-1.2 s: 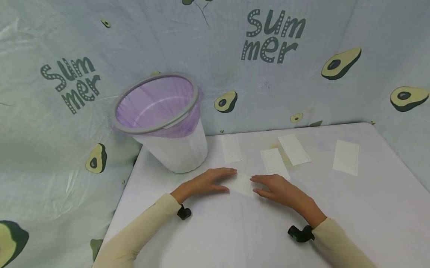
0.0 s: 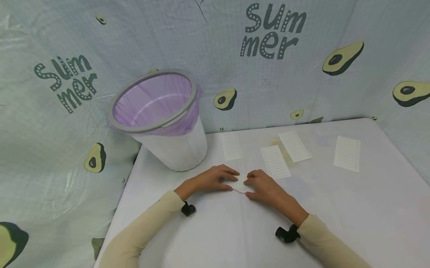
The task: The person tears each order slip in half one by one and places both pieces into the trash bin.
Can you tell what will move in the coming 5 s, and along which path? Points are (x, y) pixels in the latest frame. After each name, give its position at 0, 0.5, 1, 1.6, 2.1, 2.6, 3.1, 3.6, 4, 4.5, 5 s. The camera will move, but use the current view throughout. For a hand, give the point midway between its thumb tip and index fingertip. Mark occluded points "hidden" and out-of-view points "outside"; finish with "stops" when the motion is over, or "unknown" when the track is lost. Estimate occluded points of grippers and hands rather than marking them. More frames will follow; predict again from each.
white lined order slip: (240, 184) (239, 175) (242, 177) (240, 174) (237, 168) (235, 164) (233, 153) (233, 146) (232, 144) stops
left hand: (232, 184) (234, 175) (234, 168) (229, 165) (228, 161) (224, 156) (223, 145) (221, 138) (219, 135) (224, 132) (221, 132)
right hand: (243, 188) (245, 174) (246, 168) (241, 164) (238, 162) (236, 156) (235, 144) (232, 137) (231, 135) (230, 131) (233, 127)

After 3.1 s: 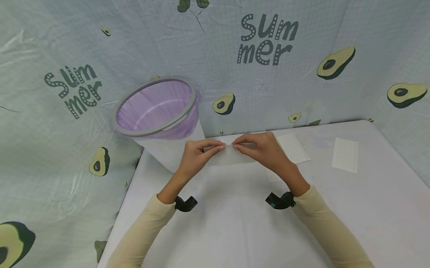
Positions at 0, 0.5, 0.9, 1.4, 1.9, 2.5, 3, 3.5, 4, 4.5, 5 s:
white lined order slip: (230, 155) (229, 148) (228, 146) (229, 145) (228, 143) (203, 142) (177, 130) (154, 119) (132, 98) (118, 79) (135, 97)
torn half of white slip: hidden hidden hidden hidden hidden (244, 129) (238, 123) (224, 114) (203, 106) (184, 95) (176, 95)
left hand: (221, 147) (218, 141) (217, 138) (221, 135) (218, 135) (198, 131) (173, 121) (149, 106) (130, 85) (118, 67) (135, 86)
right hand: (232, 146) (229, 140) (228, 138) (226, 134) (230, 130) (237, 116) (230, 109) (213, 101) (187, 93) (165, 83) (157, 83)

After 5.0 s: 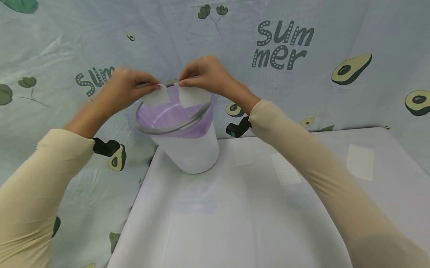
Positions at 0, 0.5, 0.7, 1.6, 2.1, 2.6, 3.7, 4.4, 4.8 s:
torn half of white slip: (194, 95) (196, 93) (192, 93) (184, 95) hidden hidden hidden hidden hidden
left hand: (156, 86) (157, 94) (158, 94) (159, 87) (173, 92) (193, 98) (240, 133) (268, 162) (273, 164)
right hand: (176, 84) (180, 82) (176, 85) (175, 86) (191, 90) (227, 101) (276, 151) (280, 168) (281, 172)

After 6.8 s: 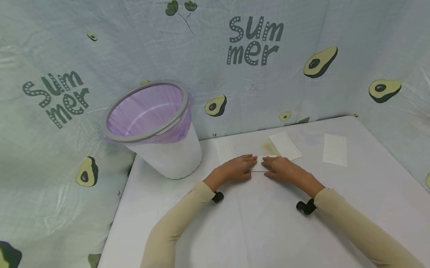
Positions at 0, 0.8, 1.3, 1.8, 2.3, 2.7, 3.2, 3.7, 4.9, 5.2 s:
white lined order slip: (259, 164) (260, 165) (261, 163) (253, 164) (250, 160) (248, 158) (246, 159) (247, 155) (235, 147) (235, 147)
left hand: (251, 166) (252, 168) (251, 167) (244, 163) (242, 158) (241, 156) (241, 152) (241, 147) (228, 137) (226, 135)
right hand: (261, 169) (261, 170) (264, 169) (256, 162) (252, 157) (250, 154) (245, 152) (246, 147) (234, 137) (234, 135)

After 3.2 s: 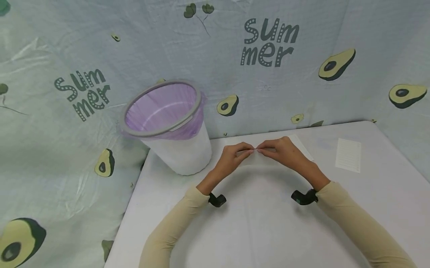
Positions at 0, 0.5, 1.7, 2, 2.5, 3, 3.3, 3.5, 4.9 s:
white lined order slip: (257, 158) (257, 155) (246, 146) (246, 145) (245, 142) (237, 140) (233, 140) (230, 138) (205, 123)
left hand: (251, 151) (251, 147) (239, 136) (238, 135) (235, 131) (228, 132) (222, 130) (220, 127) (202, 114)
right hand: (256, 151) (257, 146) (245, 136) (245, 134) (244, 130) (238, 130) (233, 129) (231, 127) (225, 107)

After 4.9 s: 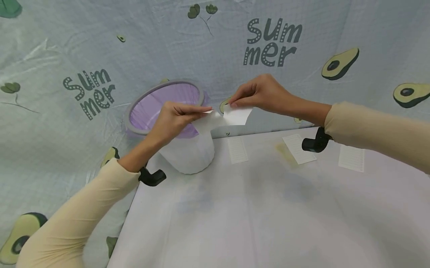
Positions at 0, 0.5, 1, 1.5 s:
white lined order slip: (208, 121) (204, 115) (203, 111) (186, 103)
torn half of white slip: (237, 115) (238, 106) (238, 102) (240, 87)
left hand: (204, 113) (202, 110) (201, 104) (182, 90)
right hand: (228, 106) (230, 95) (227, 89) (229, 75)

